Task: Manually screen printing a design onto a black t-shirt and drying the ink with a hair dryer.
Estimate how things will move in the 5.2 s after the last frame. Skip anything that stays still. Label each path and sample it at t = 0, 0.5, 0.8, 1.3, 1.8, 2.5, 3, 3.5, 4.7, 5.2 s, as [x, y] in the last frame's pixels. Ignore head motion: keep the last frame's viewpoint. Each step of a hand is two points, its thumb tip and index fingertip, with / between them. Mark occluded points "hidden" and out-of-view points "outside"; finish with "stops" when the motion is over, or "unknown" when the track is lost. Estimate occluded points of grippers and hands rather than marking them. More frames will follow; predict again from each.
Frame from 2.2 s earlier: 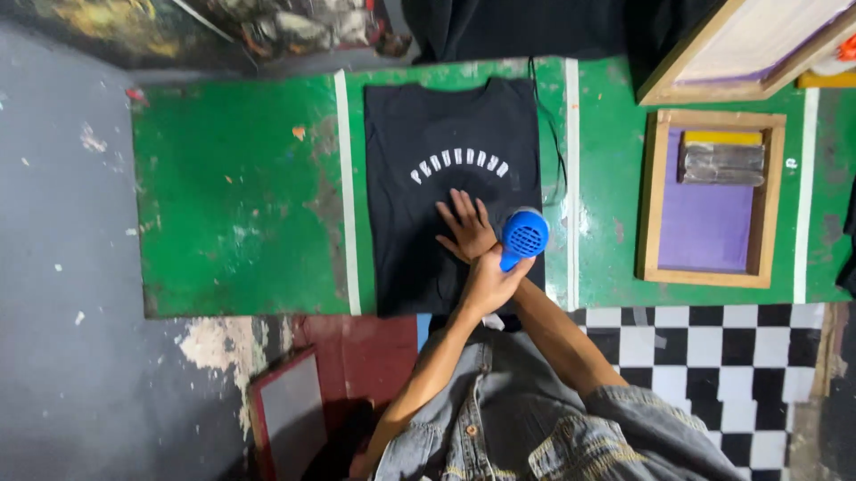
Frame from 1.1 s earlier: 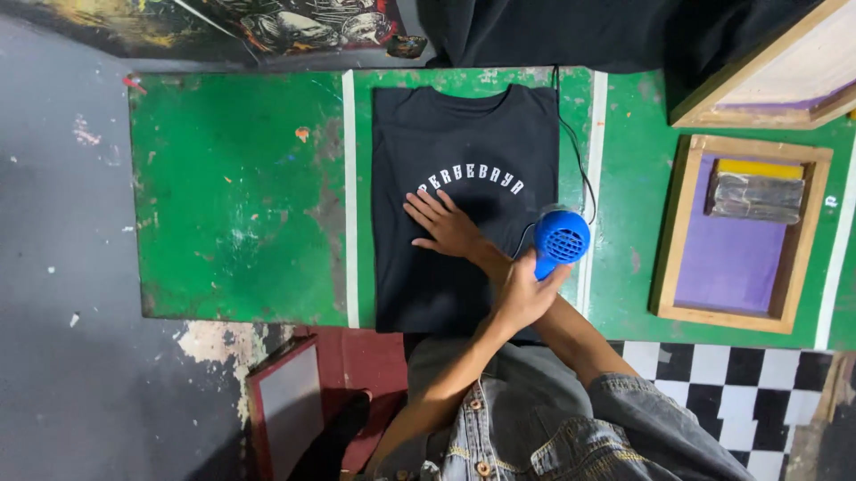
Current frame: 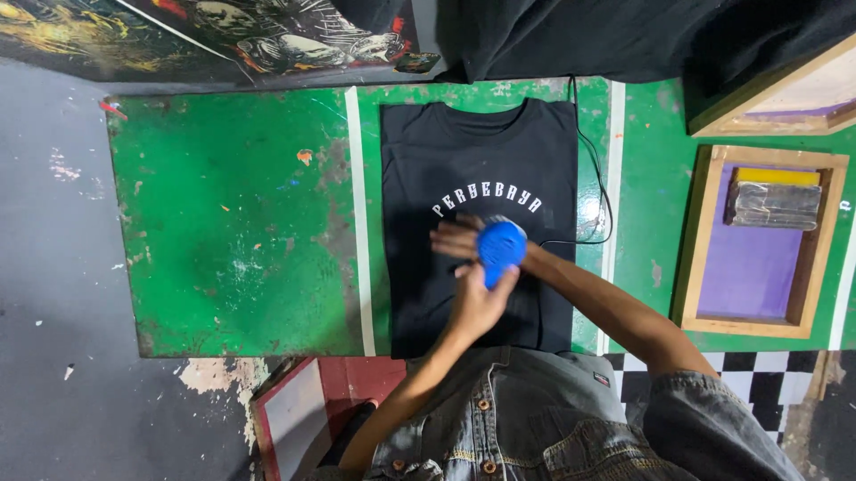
blue hair dryer: [500, 250] [437, 233] [491, 291] [516, 240] [406, 225] [450, 246] [388, 239] [552, 231] [498, 222] [356, 221]
left hand: [512, 269]/[496, 284] [458, 249]/[455, 259] [504, 310]/[498, 316] [535, 258]/[489, 240] [434, 236]/[433, 246] [471, 263]/[469, 270] [416, 247]/[415, 253] [569, 255]/[546, 261] [521, 237]/[506, 250] [384, 228]/[384, 237]
right hand: [459, 276]/[434, 245] [441, 260]/[439, 222] [446, 283]/[451, 241] [398, 263]/[405, 220] [448, 287]/[458, 243] [425, 243]/[443, 200] [451, 256]/[469, 217] [407, 225]/[428, 186] [414, 242]/[433, 201] [448, 273]/[466, 233]

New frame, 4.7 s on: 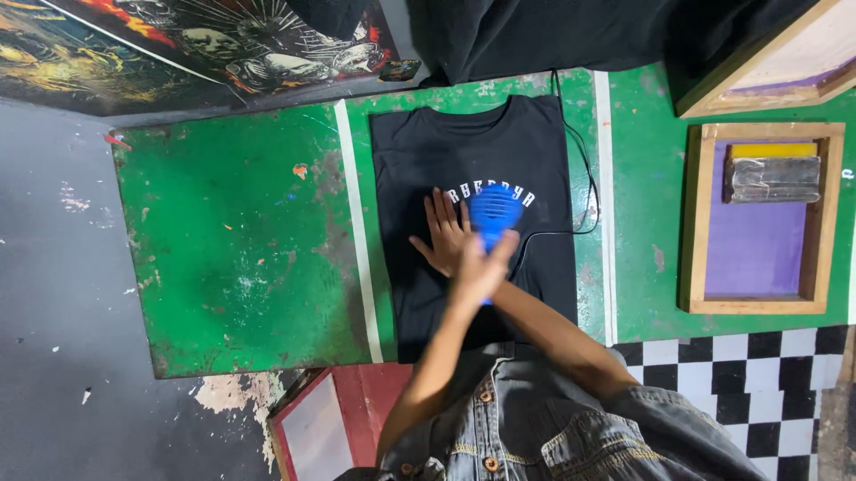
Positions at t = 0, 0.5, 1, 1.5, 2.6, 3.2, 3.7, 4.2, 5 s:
blue hair dryer: [494, 215] [356, 222] [636, 253] [421, 206] [473, 206] [388, 233] [576, 236] [323, 209] [641, 252]
left hand: [517, 228]/[504, 242] [383, 228]/[384, 237] [636, 286]/[612, 291] [445, 220]/[440, 231] [493, 224]/[487, 237] [410, 242]/[409, 253] [588, 265]/[569, 277] [353, 216]/[356, 226] [640, 284]/[617, 291]
right hand: [414, 240]/[431, 200] [450, 270]/[465, 229] [405, 225]/[420, 185] [474, 223]/[494, 181] [445, 223]/[455, 187] [446, 261]/[460, 219] [427, 196]/[450, 158] [446, 272]/[465, 230] [428, 213]/[451, 174]

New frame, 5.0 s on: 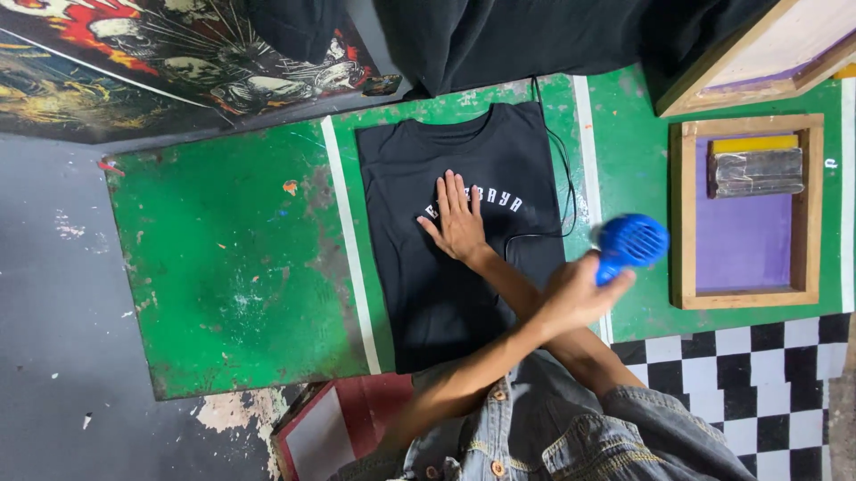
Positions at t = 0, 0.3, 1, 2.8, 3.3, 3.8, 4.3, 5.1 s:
blue hair dryer: [629, 246] [418, 202] [537, 240] [397, 206] [446, 210] [589, 215] [324, 232] [580, 231]
left hand: [629, 278]/[608, 286] [441, 218]/[441, 235] [550, 260]/[534, 278] [420, 220]/[420, 229] [466, 225]/[469, 245] [596, 248]/[585, 264] [354, 237]/[355, 249] [588, 258]/[569, 277]
right hand: [418, 220]/[439, 180] [449, 270]/[458, 225] [434, 201]/[458, 161] [447, 254]/[467, 215] [446, 231]/[466, 188] [439, 203]/[467, 165] [455, 279]/[477, 240] [446, 209]/[474, 172]

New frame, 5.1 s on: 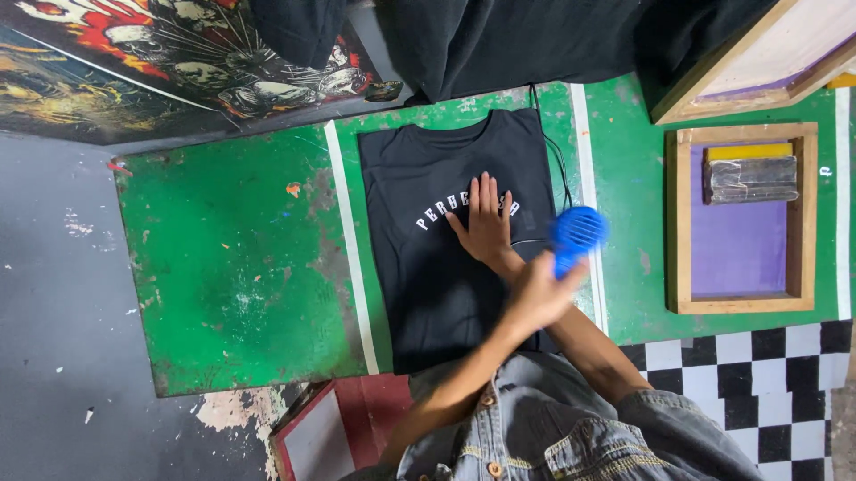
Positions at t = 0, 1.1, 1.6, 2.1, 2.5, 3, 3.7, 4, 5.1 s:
blue hair dryer: [576, 237] [630, 263] [344, 238] [492, 226] [617, 257] [374, 233] [619, 250] [500, 217] [575, 238]
left hand: [585, 263]/[566, 282] [629, 294]/[605, 303] [368, 251]/[370, 250] [504, 247]/[504, 266] [615, 286]/[599, 295] [393, 245]/[394, 258] [622, 281]/[601, 291] [508, 246]/[503, 253] [575, 262]/[562, 275]
right hand: [447, 215]/[474, 179] [455, 200]/[484, 166] [466, 262]/[490, 227] [473, 231]/[494, 194] [463, 200]/[495, 166] [462, 289]/[486, 251] [448, 194]/[479, 159] [456, 233]/[479, 196] [452, 198]/[481, 164]

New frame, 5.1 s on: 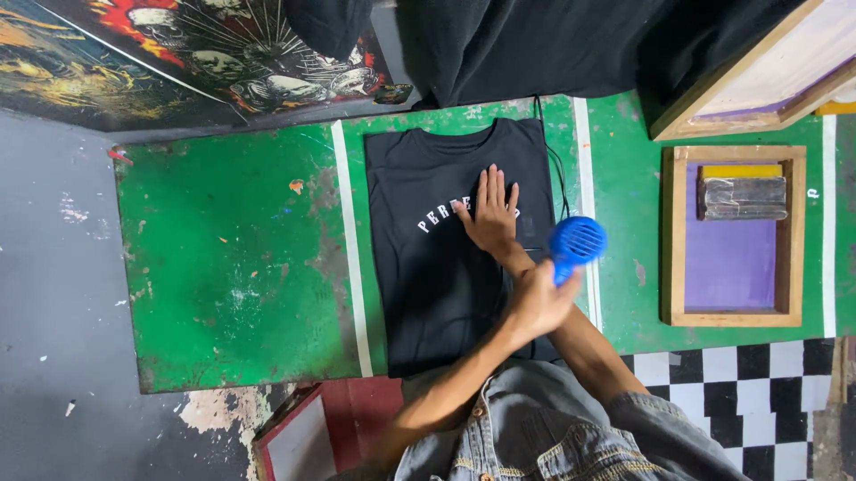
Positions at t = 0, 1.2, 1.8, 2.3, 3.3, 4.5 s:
blue hair dryer: [575, 246] [587, 255] [334, 239] [475, 224] [326, 237] [356, 220]
left hand: [575, 269]/[561, 282] [587, 280]/[570, 299] [356, 252]/[362, 263] [487, 239]/[487, 257] [349, 250]/[356, 264] [375, 236]/[379, 246]
right hand: [454, 204]/[483, 171] [448, 201]/[478, 168] [463, 283]/[485, 245] [450, 248]/[469, 210] [463, 275]/[481, 238] [447, 289]/[467, 250]

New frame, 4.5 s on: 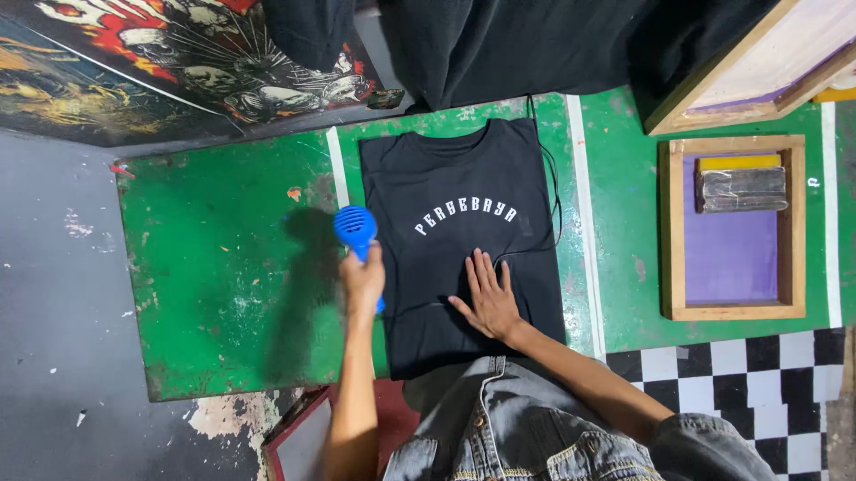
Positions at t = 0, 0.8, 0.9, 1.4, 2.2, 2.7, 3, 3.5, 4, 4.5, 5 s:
blue hair dryer: [356, 231] [604, 265] [558, 246] [351, 245] [553, 245] [365, 233] [470, 240] [523, 244] [343, 249] [566, 247] [417, 222]
left hand: [375, 246]/[380, 256] [601, 293]/[584, 305] [556, 271]/[546, 291] [372, 257]/[375, 271] [558, 272]/[543, 286] [382, 246]/[384, 263] [481, 263]/[457, 237] [527, 269]/[520, 284] [366, 264]/[371, 278] [566, 273]/[551, 288] [433, 240]/[434, 251]
right hand: [449, 296]/[467, 256] [431, 210]/[459, 177] [432, 217]/[459, 182] [443, 287]/[464, 250] [427, 221]/[452, 187] [440, 298]/[459, 260] [436, 274]/[449, 233] [424, 234]/[447, 198] [449, 277]/[467, 238] [421, 221]/[445, 186] [436, 283]/[451, 241]

